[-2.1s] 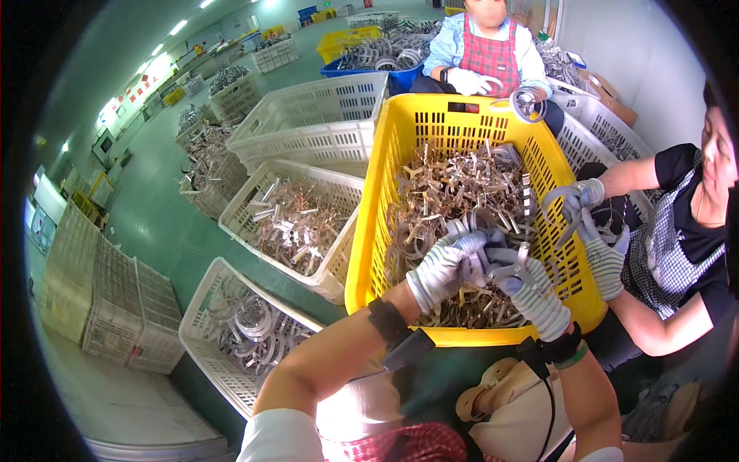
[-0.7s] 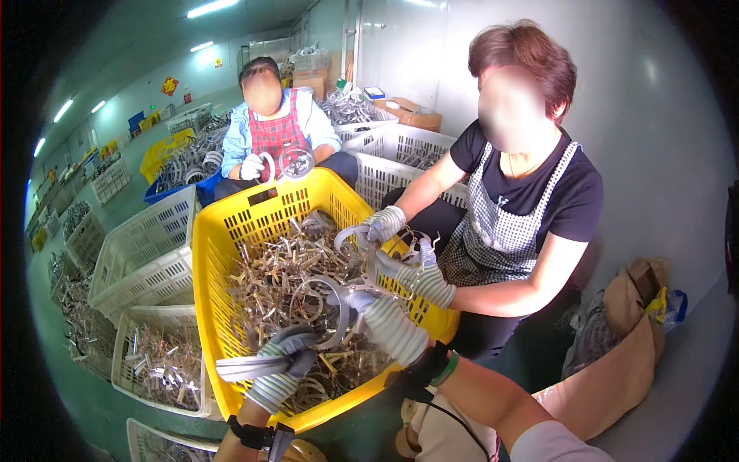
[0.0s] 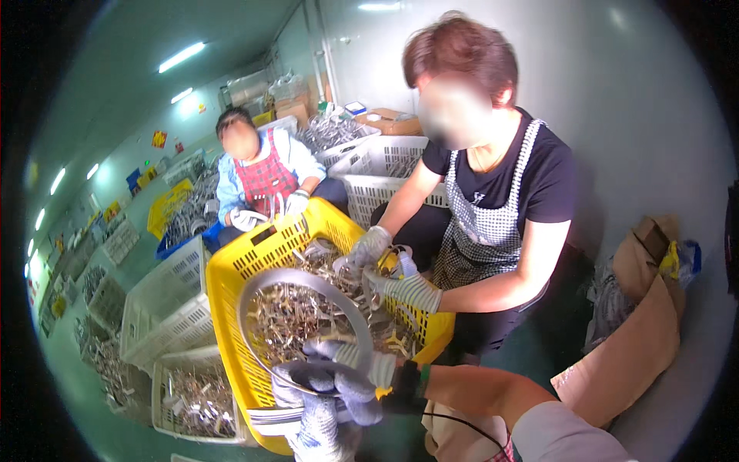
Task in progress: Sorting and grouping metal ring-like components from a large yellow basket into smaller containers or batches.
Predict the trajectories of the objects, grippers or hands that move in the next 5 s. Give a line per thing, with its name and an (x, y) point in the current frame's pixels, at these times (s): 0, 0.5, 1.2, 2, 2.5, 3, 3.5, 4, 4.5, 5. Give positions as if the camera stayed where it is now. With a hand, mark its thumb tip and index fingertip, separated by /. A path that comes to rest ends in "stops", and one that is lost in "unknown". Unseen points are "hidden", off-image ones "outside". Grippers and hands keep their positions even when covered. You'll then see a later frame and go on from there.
bundle of silver metal rings: (286, 416) (222, 403) (227, 385) (247, 403) (263, 416) (261, 416) (259, 402) (258, 414) (263, 411) (258, 419)
Y-shaped metal bracket with wire: (349, 315) (348, 317) (337, 339) (337, 330) (333, 333) (318, 356) (319, 357) (320, 357) (321, 358) (315, 361)
silver metal ring: (305, 330) (246, 344) (268, 343) (295, 348) (294, 331) (293, 336) (304, 333) (301, 345) stops
left hand: (316, 409)/(318, 377) (232, 372)/(236, 364) (245, 358)/(256, 358) (302, 388)/(291, 374) (302, 384)/(287, 357) (308, 381)/(275, 346) (300, 376)/(263, 342) (299, 380)/(278, 368) (307, 376)/(278, 349) (298, 375)/(282, 362)
right hand: (308, 362)/(307, 358) (332, 329)/(328, 324) (348, 351)/(332, 329) (349, 351)/(336, 331) (334, 348)/(328, 336) (322, 354)/(322, 365) (318, 358)/(318, 369) (316, 359)/(312, 377) (323, 347)/(315, 370) (318, 351)/(309, 377)

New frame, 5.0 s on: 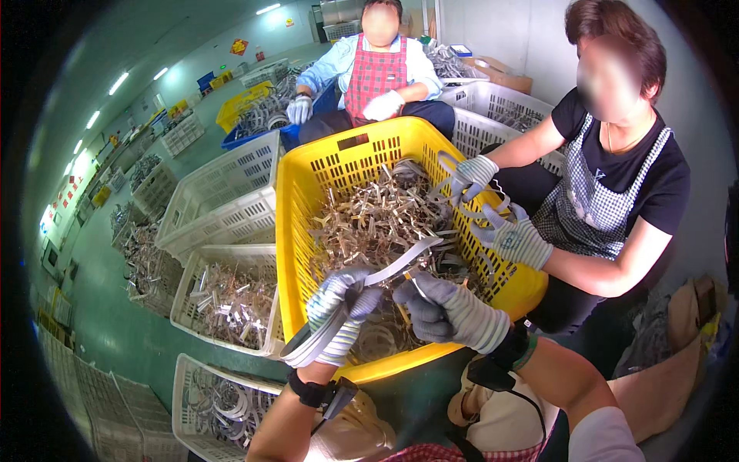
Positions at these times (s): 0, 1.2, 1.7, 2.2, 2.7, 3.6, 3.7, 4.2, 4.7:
bundle of silver metal rings: (312, 340) (328, 336) (280, 308) (280, 327) (297, 335) (300, 326) (297, 326) (313, 348) (309, 335)
Y-shaped metal bracket with wire: (416, 284) (456, 259) (443, 270) (426, 281) (439, 263) (436, 249) (434, 251) (435, 257) (429, 261)
silver metal ring: (402, 261) (457, 257) (443, 274) (412, 282) (427, 265) (415, 271) (414, 276) stops
left hand: (379, 296)/(368, 275) (403, 313)/(409, 299) (326, 270)/(339, 261) (341, 285)/(352, 275) (364, 300)/(366, 277) (363, 293)/(342, 252) (364, 298)/(342, 254) (368, 299)/(367, 279) (376, 306)/(347, 258)
right hand: (423, 273)/(401, 302) (450, 277)/(437, 270) (437, 286)/(436, 264) (432, 296)/(428, 277) (441, 282)/(439, 263) (429, 277)/(417, 287) (430, 281)/(416, 295) stops

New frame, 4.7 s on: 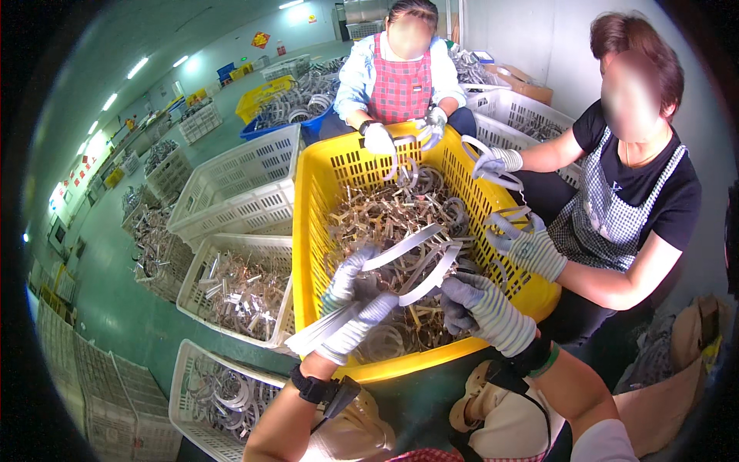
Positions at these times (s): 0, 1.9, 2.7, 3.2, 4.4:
bundle of silver metal rings: (323, 329) (302, 309) (302, 309) (310, 314) (344, 318)
Y-shaped metal bracket with wire: (450, 261) (483, 263) (435, 272) (445, 264) (426, 287)
silver metal ring: (431, 277) (486, 263) (422, 273) (434, 264) (421, 281)
left hand: (394, 304)/(369, 253) (365, 289)/(371, 285) (358, 282)/(357, 267) (360, 278)/(363, 265) (413, 311)/(421, 301)
right hand: (448, 286)/(435, 296) (470, 287)/(465, 263) (439, 290)/(437, 274) (451, 282)/(447, 269) (433, 310)/(418, 293)

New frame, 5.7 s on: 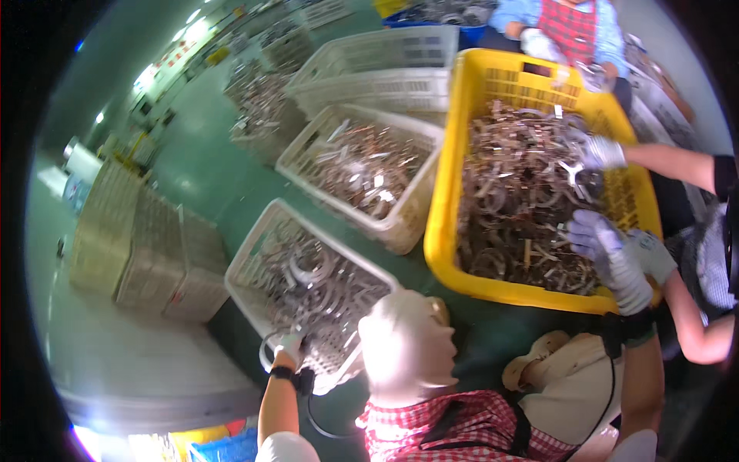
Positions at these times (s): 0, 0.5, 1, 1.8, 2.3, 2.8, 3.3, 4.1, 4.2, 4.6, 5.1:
bundle of silver metal rings: hidden hidden (524, 213) (527, 216) (512, 176) (540, 206) (574, 255) (569, 258) (584, 248) (541, 247) (516, 198)
Y-shaped metal bracket with wire: hidden hidden hidden hidden hidden (645, 233) (625, 257) (629, 265) (637, 261) (672, 255) (636, 261)
left hand: (346, 325)/(347, 319) (347, 151)/(349, 123) (549, 210)/(552, 210) (539, 228)/(546, 227) (566, 211)/(567, 208) (596, 237)/(591, 248) (588, 321)/(591, 318) (587, 329)/(588, 309) (598, 312)/(600, 292) (601, 234)/(615, 228) (569, 178)/(578, 183)
right hand: (626, 240)/(607, 232) (645, 229)/(625, 221) (640, 235)/(627, 222) (642, 224)/(625, 214) (619, 227)/(620, 191) (626, 235)/(622, 235) (597, 277)/(588, 257) (602, 288)/(598, 261) (611, 274)/(610, 249) (655, 244)/(645, 238) (627, 274)/(631, 257)

